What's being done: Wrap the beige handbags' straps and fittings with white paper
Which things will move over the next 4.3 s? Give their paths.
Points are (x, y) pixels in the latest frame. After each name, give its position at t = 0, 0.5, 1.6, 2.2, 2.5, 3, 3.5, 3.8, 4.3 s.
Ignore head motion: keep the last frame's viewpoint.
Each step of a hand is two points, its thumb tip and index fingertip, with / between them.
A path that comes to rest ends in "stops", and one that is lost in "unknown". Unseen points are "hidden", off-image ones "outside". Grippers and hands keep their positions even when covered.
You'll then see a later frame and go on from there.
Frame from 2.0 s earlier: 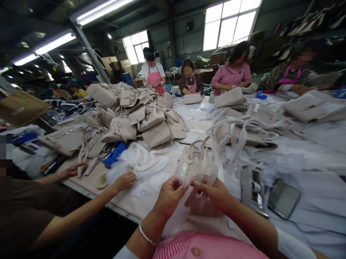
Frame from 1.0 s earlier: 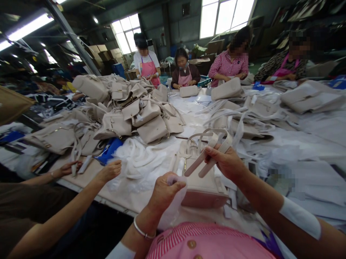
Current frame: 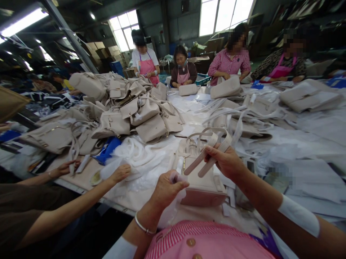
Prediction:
translucent white strap sleeve: (171, 203) (171, 203) (172, 195) (172, 195) (174, 196) (169, 196) stops
left hand: (188, 183)/(181, 186) (188, 184)/(184, 186) (184, 169)/(184, 173) (188, 169)/(192, 177) (188, 169)/(191, 175) (187, 174)/(188, 178) (187, 175)/(185, 178) (187, 174)/(187, 177) (185, 178)/(185, 183)
right hand: (206, 147)/(205, 153) (201, 150)/(202, 157) (186, 177)/(187, 188) (184, 176)/(188, 187) (190, 167)/(189, 171) (194, 157)/(192, 166) (207, 143)/(201, 150) (198, 150)/(194, 156) (193, 153)/(191, 159)

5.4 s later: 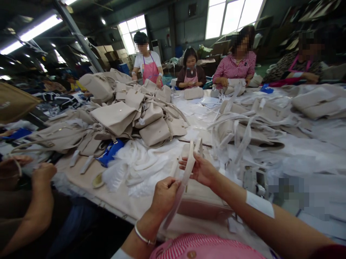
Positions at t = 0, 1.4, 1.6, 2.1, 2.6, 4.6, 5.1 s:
beige handbag: (203, 193) (204, 186) (205, 185) (205, 184) (205, 187) (201, 196) (197, 198)
translucent white strap sleeve: (172, 209) (174, 197) (176, 195) (178, 191) (177, 192) (169, 215) (167, 216)
left hand: (180, 181)/(182, 185) (183, 167)/(183, 174) (185, 164)/(184, 172) (189, 160)/(187, 167) (191, 160)/(189, 165) (181, 192)/(181, 195) (176, 192)/(177, 194)
right hand: (191, 157)/(183, 161) (188, 154)/(183, 162) (189, 150)/(187, 151) (191, 155)/(190, 155) (191, 158)/(192, 158) unknown

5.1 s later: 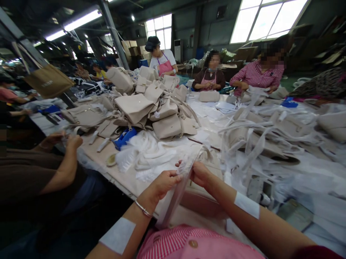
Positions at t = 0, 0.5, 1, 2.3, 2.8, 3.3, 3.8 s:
translucent white strap sleeve: (173, 196) (174, 196) (176, 191) (183, 175) (183, 173) (182, 175) (182, 171)
left hand: (185, 176)/(184, 180) (186, 177)/(184, 183) (189, 171)/(188, 176) (187, 163)/(184, 167) (185, 166)/(180, 169) (193, 160)/(186, 162) (189, 142)/(183, 145)
right hand: (185, 161)/(182, 161) (186, 159)/(182, 161) (190, 155)/(187, 156) (199, 143)/(196, 141) (199, 142)/(195, 141) (190, 151)/(187, 152) (185, 163)/(184, 168)

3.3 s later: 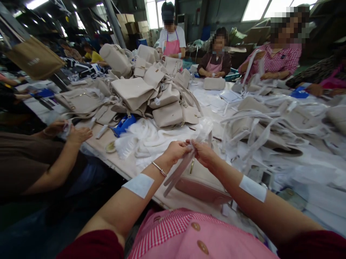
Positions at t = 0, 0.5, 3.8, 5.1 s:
beige handbag: (203, 178) (203, 176) (297, 120) (297, 120)
beige handbag: (168, 115) (168, 115) (168, 115) (183, 74)
left hand: (195, 149)/(187, 151) (192, 131)/(185, 134) (201, 127)/(201, 128) (178, 43)/(179, 46)
right hand: (192, 140)/(189, 141) (187, 151)/(185, 157) (256, 118)/(251, 122) (217, 138)/(210, 140)

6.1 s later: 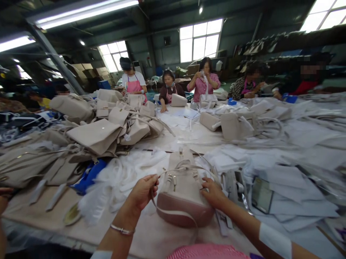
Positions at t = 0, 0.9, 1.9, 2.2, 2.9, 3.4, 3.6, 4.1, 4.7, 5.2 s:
beige handbag: (184, 194) (187, 188) (192, 185) (186, 188) (181, 184) (183, 184) (182, 186) (178, 190) (177, 193) (177, 195)
small white paper strip: hidden hidden hidden hidden hidden hidden hidden hidden (216, 169) (194, 178)
left hand: (161, 178)/(160, 179) (187, 199)/(189, 196) (180, 196)/(183, 202) (171, 161)/(170, 162) (196, 179)/(195, 180) (202, 192)/(202, 197) (199, 189)/(201, 202) (191, 185)/(193, 186) (191, 186)/(194, 186) (195, 184)/(198, 183)
right hand: (201, 191)/(199, 190) (195, 171)/(190, 173) (197, 131)/(190, 137) (196, 172)/(199, 172) (194, 195)/(195, 200) (195, 185)/(195, 191) (196, 185)/(194, 194) (212, 191)/(213, 186) (215, 172)/(213, 166) (198, 186)/(194, 185)

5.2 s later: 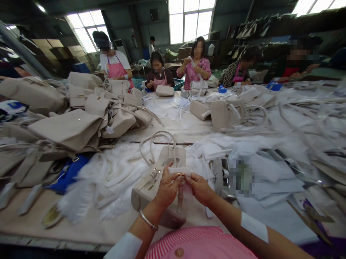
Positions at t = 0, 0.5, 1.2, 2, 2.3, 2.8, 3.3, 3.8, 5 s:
small white paper strip: (180, 171) (183, 175) (192, 178) (190, 176) (194, 181) (193, 180) (195, 183) (203, 189) (193, 183)
piece of clear tape: hidden hidden hidden hidden hidden (231, 175) (231, 196) (209, 190) (196, 187)
left hand: (181, 177)/(184, 176) (182, 176)/(172, 160) (192, 178)/(196, 176) (192, 178)/(192, 184) (197, 184)/(195, 185) (194, 182)/(195, 185) (197, 186)/(197, 187) (200, 192)/(200, 190) (197, 182)/(199, 185)
right hand: (185, 178)/(180, 178) (184, 179)/(181, 178) (192, 175)/(189, 176) (194, 178)/(194, 181) (195, 182)/(195, 171) (233, 177)/(232, 180) (235, 198)/(232, 200) (212, 191)/(213, 199) (197, 187)/(197, 188)

